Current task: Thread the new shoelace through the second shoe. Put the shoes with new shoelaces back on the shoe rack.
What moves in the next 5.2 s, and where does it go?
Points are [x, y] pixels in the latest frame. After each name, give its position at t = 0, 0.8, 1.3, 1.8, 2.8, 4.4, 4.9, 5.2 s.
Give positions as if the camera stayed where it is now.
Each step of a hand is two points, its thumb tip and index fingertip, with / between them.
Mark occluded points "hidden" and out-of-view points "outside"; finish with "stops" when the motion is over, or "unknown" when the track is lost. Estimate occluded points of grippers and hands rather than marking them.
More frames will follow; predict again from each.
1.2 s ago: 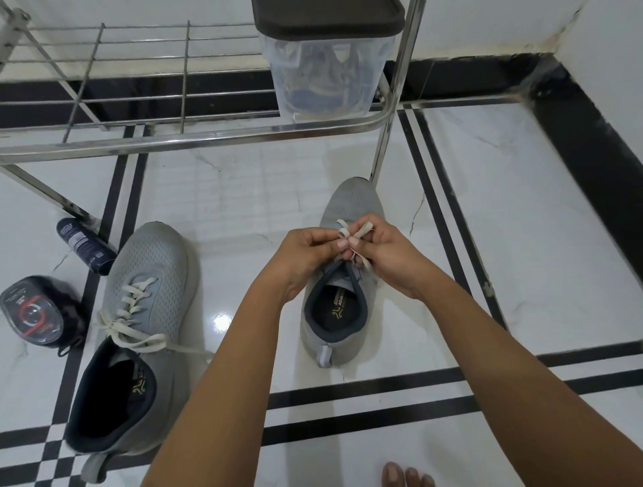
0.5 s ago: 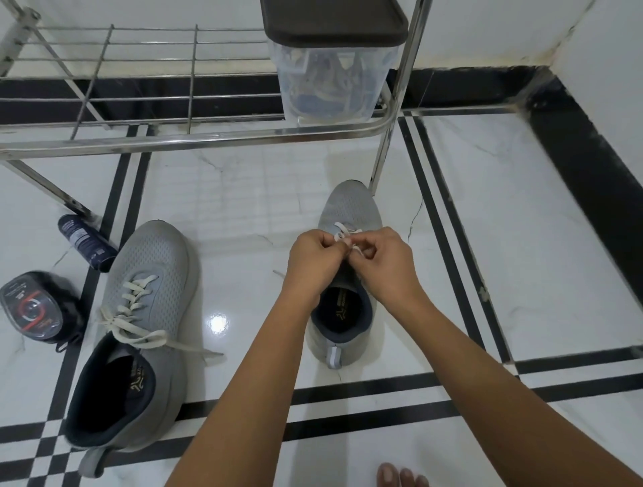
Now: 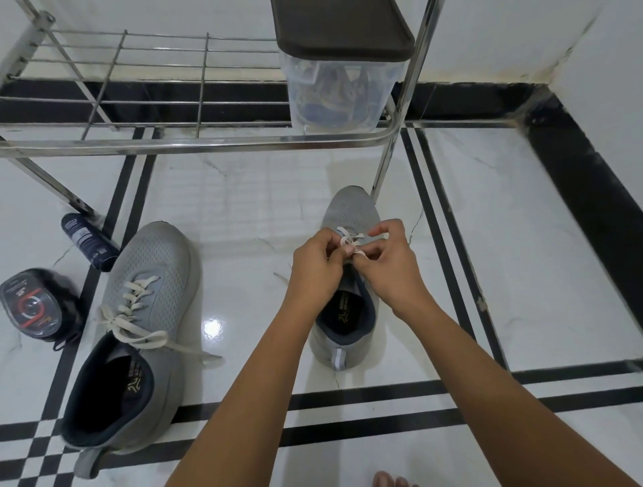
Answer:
grey sneaker with white laces: [347, 276] [349, 277] [341, 277] [332, 277] [261, 268] hidden hidden outside
grey sneaker with white laces: [134, 339] [134, 339] [134, 339] [134, 339] [134, 339] hidden hidden outside
left hand: [346, 241]/[345, 244] [342, 241]/[351, 247] [315, 262]/[315, 267] [312, 266]/[307, 268] [229, 308]/[219, 297] unknown
right hand: [351, 248]/[369, 229] [348, 252]/[350, 251] [377, 253]/[383, 258] [348, 279]/[362, 272] [271, 318]/[280, 319] unknown

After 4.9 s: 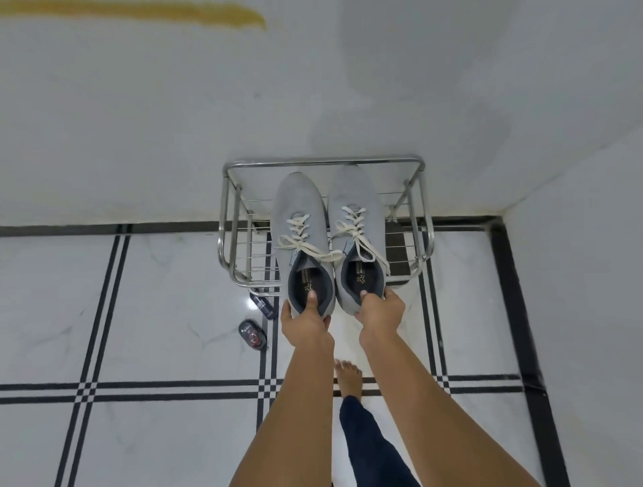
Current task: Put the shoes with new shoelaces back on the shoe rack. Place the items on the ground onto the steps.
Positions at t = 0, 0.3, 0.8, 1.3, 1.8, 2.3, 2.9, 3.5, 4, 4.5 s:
grey sneaker with white laces: [357, 238] [353, 229] [352, 222] [351, 222] [351, 222] [351, 222] [351, 222] [351, 222] hidden hidden
grey sneaker with white laces: [302, 243] [309, 232] [311, 223] [306, 235] [306, 235] [306, 235] [306, 235] [306, 235] [306, 235] hidden
dark oval shoe polish case: [252, 334] [252, 334] [252, 334] [252, 334] [252, 334] [251, 331] [251, 330] [144, 317] outside outside
navy spray bottle: [262, 304] [262, 304] [262, 304] [262, 304] [262, 304] [258, 300] [262, 303] [174, 270] outside outside
left hand: [314, 292]/[294, 297] [318, 268]/[300, 276] [320, 250]/[297, 265] [314, 296]/[297, 303] [216, 340]/[214, 347] [243, 326]/[234, 336] [251, 321]/[238, 330] [125, 293]/[112, 313] outside outside
right hand: [359, 294]/[366, 283] [358, 273]/[360, 265] [348, 256]/[358, 257] [334, 291]/[348, 292] [238, 333]/[248, 331] [252, 312]/[259, 307] [253, 313]/[260, 305] [147, 286]/[161, 276] outside outside

